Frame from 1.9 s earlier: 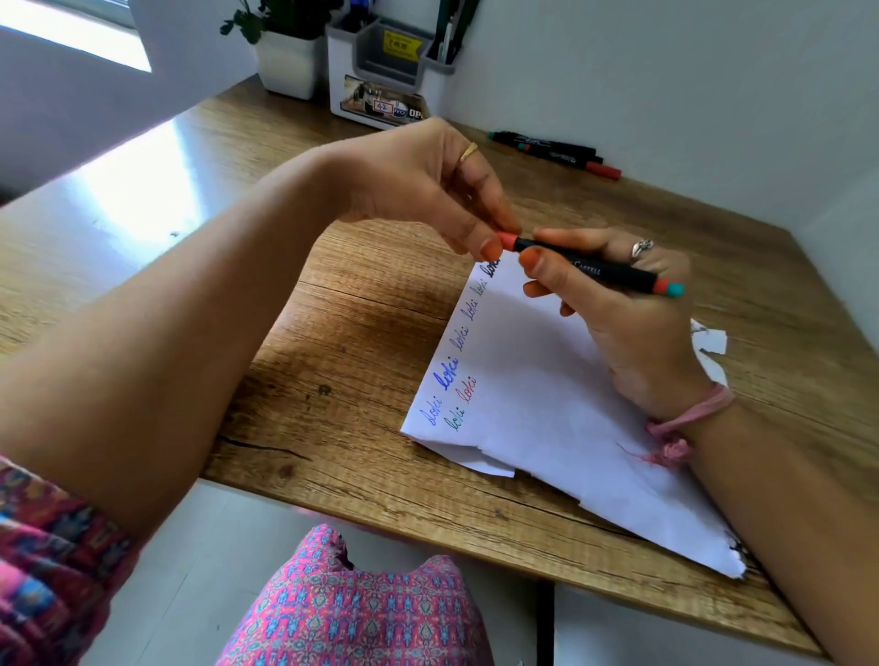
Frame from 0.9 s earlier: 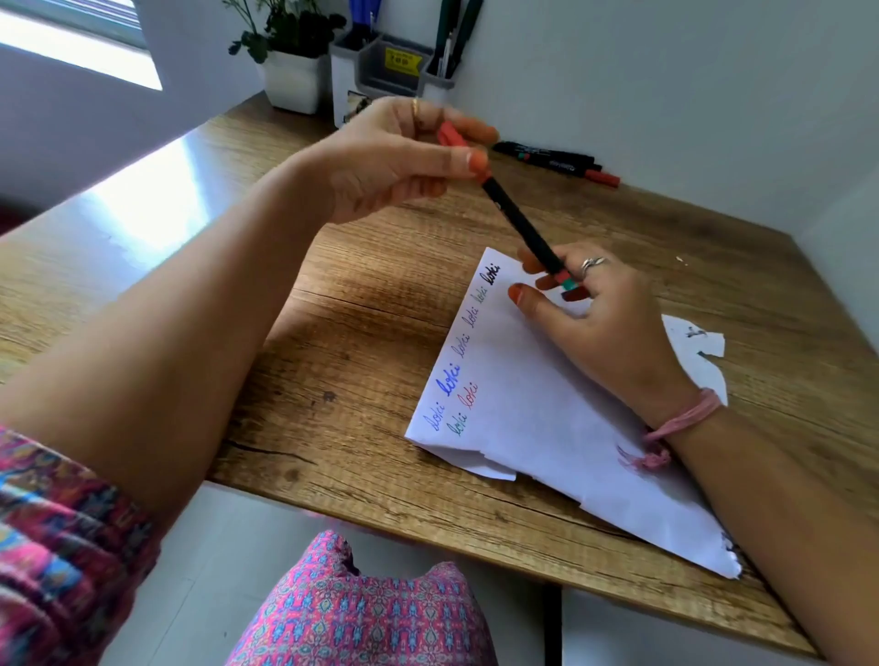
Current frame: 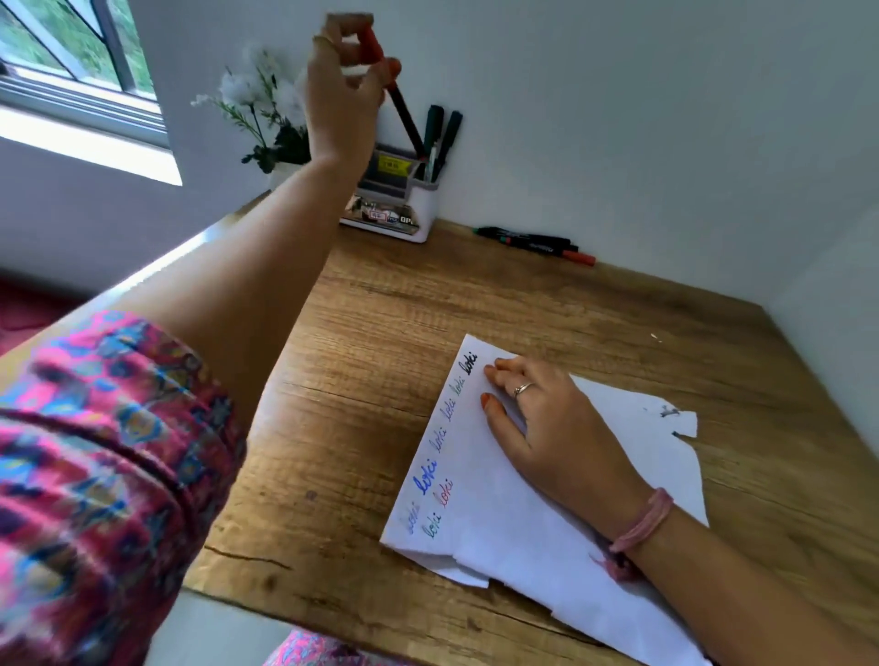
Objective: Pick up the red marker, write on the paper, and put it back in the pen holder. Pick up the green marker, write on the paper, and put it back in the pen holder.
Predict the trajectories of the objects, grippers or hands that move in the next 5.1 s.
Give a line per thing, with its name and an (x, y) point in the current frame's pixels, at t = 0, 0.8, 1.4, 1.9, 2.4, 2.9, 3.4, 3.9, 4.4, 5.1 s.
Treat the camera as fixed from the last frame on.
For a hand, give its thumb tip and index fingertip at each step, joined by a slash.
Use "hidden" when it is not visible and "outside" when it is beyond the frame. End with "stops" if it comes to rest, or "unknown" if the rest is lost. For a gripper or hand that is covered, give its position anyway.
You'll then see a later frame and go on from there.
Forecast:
red-capped marker: (396, 93) (436, 138) (439, 141) stops
black marker: (533, 238) (533, 238) (533, 238) (533, 238) (525, 234) (509, 232) (494, 281) (543, 371) (580, 331) (593, 343)
left hand: (387, 66)/(363, 35) (444, 130)/(436, 95) (493, 140)/(498, 114) (485, 233)/(484, 225) (479, 230)/(478, 224) (476, 217)/(482, 216) (458, 206)/(472, 222) (541, 270)/(550, 297) (574, 326)/(562, 364) (460, 387)/(478, 315)
right hand: (487, 396)/(488, 369) (490, 392)/(484, 365) (491, 393)/(486, 365) (493, 390)/(486, 365) (493, 393)/(486, 366) (495, 394)/(489, 369) (498, 389)/(499, 358) (542, 330)/(511, 363) (562, 325)/(550, 343) (542, 352)/(553, 338)

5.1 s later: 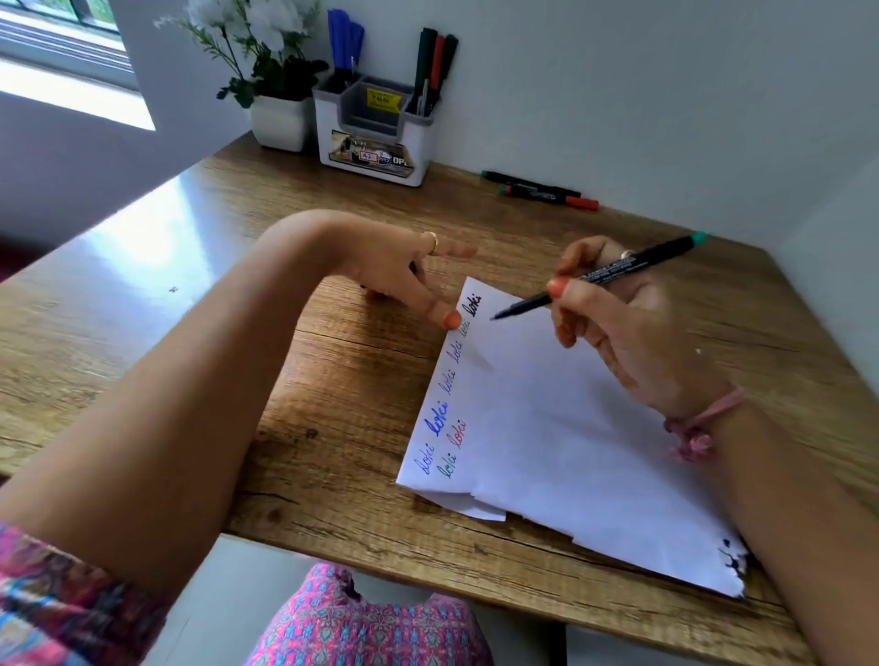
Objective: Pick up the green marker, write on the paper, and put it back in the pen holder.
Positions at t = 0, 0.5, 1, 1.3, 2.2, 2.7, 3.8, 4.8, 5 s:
black marker: (602, 275) (541, 297) (535, 321) (534, 322) (534, 315) (536, 314) (536, 310) (533, 296) (532, 296)
left hand: (463, 327)/(479, 256) (446, 375)/(454, 291) (459, 350)/(484, 284) (464, 328)/(483, 287) (464, 326)/(484, 289) (465, 325)/(482, 290) (464, 326)/(483, 291) (427, 287)/(454, 245) (426, 289)/(454, 254)
right hand: (549, 283)/(560, 269) (489, 354)/(481, 342) (487, 374)/(480, 370) (485, 378)/(477, 373) (483, 369)/(474, 367) (484, 367)/(478, 364) (482, 359)/(476, 358) (506, 287)/(507, 276) (505, 285)/(505, 275)

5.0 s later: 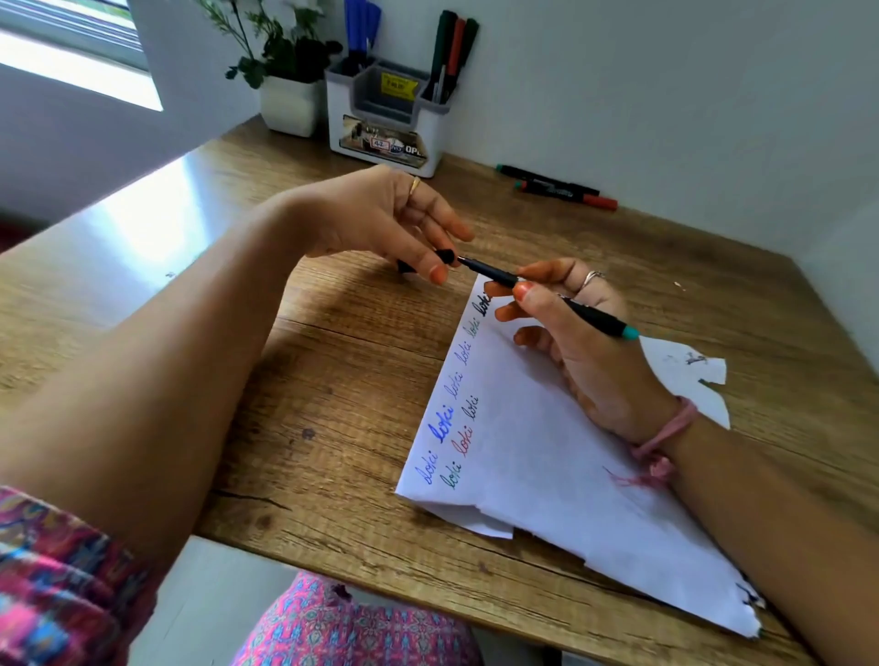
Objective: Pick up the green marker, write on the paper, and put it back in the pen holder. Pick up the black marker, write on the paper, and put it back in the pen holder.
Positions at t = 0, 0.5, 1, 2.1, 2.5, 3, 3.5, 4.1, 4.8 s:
black marker: (549, 298) (540, 295) (521, 315) (379, 78) outside (446, 44) (446, 54) stops
left hand: (435, 285)/(466, 250) (440, 283)/(469, 255) (459, 305)/(489, 292) (339, 24)/(307, 8) outside (456, 44)/outside (467, 29)/outside (518, 159)/(517, 146) (499, 162)/(492, 163)
right hand: (520, 285)/(521, 274) (512, 292)/(514, 282) (488, 322)/(482, 287) (491, 325)/(491, 315) (494, 323)/(492, 314) stops

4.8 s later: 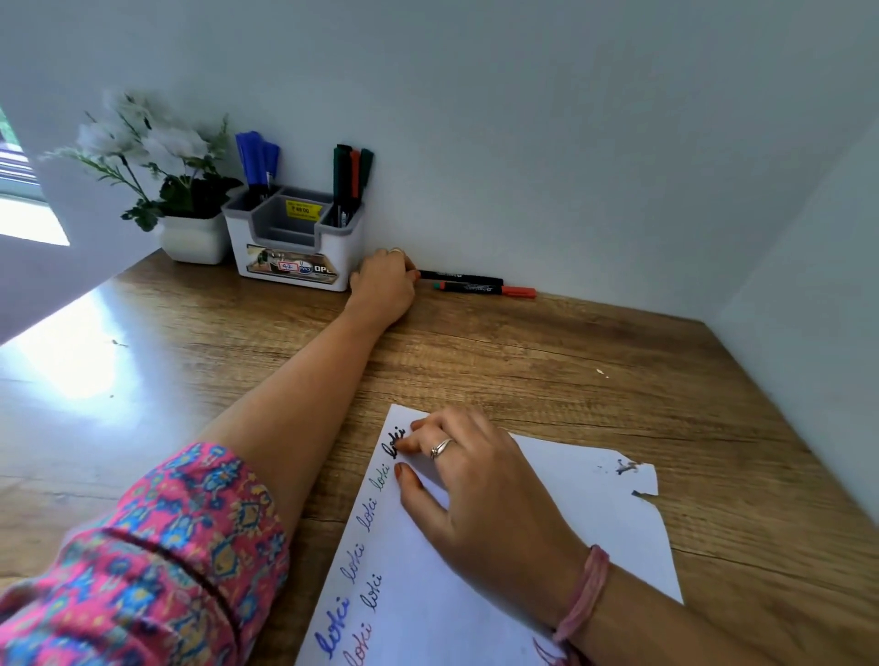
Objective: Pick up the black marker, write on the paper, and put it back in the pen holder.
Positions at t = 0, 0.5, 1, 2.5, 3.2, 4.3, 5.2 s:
black marker: (457, 277) (383, 251) (346, 353) (503, 350) (462, 411) (466, 440) (470, 426)
left hand: (412, 268)/(407, 267) (343, 234)/(340, 235) (303, 253)/(311, 266) (455, 369)/(440, 407) (372, 523)/(410, 414) (380, 471)/(407, 427) (377, 479)/(402, 436)
right hand: (401, 461)/(397, 445) (401, 463)/(400, 446) (396, 464)/(398, 449) (469, 348)/(462, 365) (418, 432)/(387, 447) (399, 525)/(390, 517) (400, 503)/(394, 501)

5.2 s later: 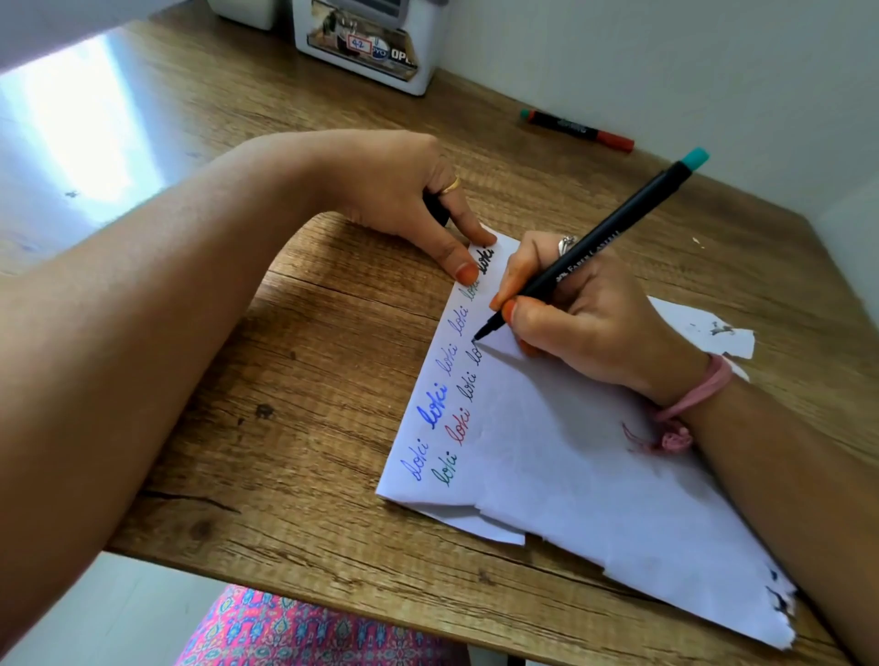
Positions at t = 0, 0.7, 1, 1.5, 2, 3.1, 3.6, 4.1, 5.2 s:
black marker: (592, 243) (600, 238) (597, 238) (641, 227) (602, 255) (585, 240) (542, 229) (537, 244) outside
left hand: (484, 278)/(501, 249) (481, 275)/(493, 252) (483, 275)/(498, 248) (485, 278)/(528, 207) (494, 273)/(531, 186) (514, 260)/(531, 197) (533, 289)/(545, 199) (553, 291)/(536, 218) outside
right hand: (500, 311)/(503, 302) (510, 305)/(507, 298) (509, 299)/(506, 293) (528, 257)/(540, 245) (549, 235)/(544, 205) (539, 222)/(551, 214) (576, 201)/(517, 191) (543, 227)/(517, 219) (510, 259)/(493, 256)

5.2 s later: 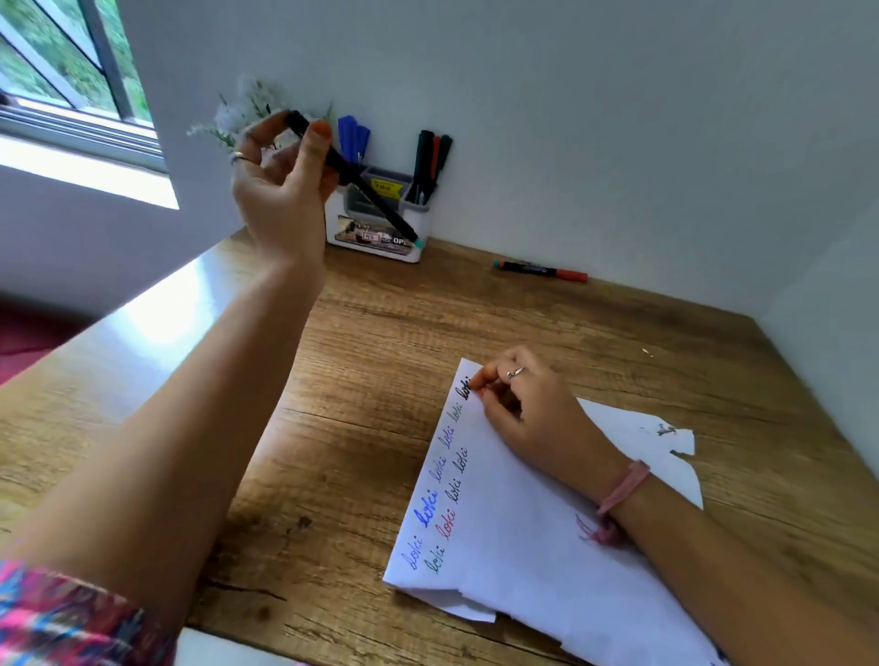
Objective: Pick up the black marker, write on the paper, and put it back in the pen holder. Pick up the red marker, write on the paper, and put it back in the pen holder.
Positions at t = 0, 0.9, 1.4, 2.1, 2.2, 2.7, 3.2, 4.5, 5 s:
black marker: (354, 178) (418, 149) (419, 154) (421, 162) stops
red-capped marker: (541, 271) (541, 271) (541, 271) (531, 284) (511, 280) (466, 324) (513, 378) (602, 319) (551, 366)
left hand: (324, 129)/(298, 127) (430, 144)/(415, 123) (460, 143)/(463, 132) (506, 282)/(502, 275) (498, 275)/(493, 266) (449, 241)/(455, 249) (517, 281)/(529, 291) (487, 306)/(471, 335) (477, 399)/(488, 359)
right hand: (484, 386)/(470, 384) (483, 390)/(468, 384) (485, 387)/(470, 383) (485, 387)/(471, 384) (485, 386)/(471, 385) (482, 391)/(472, 382) (498, 337)/(484, 361) (556, 307)/(578, 306) (494, 406)/(480, 391)

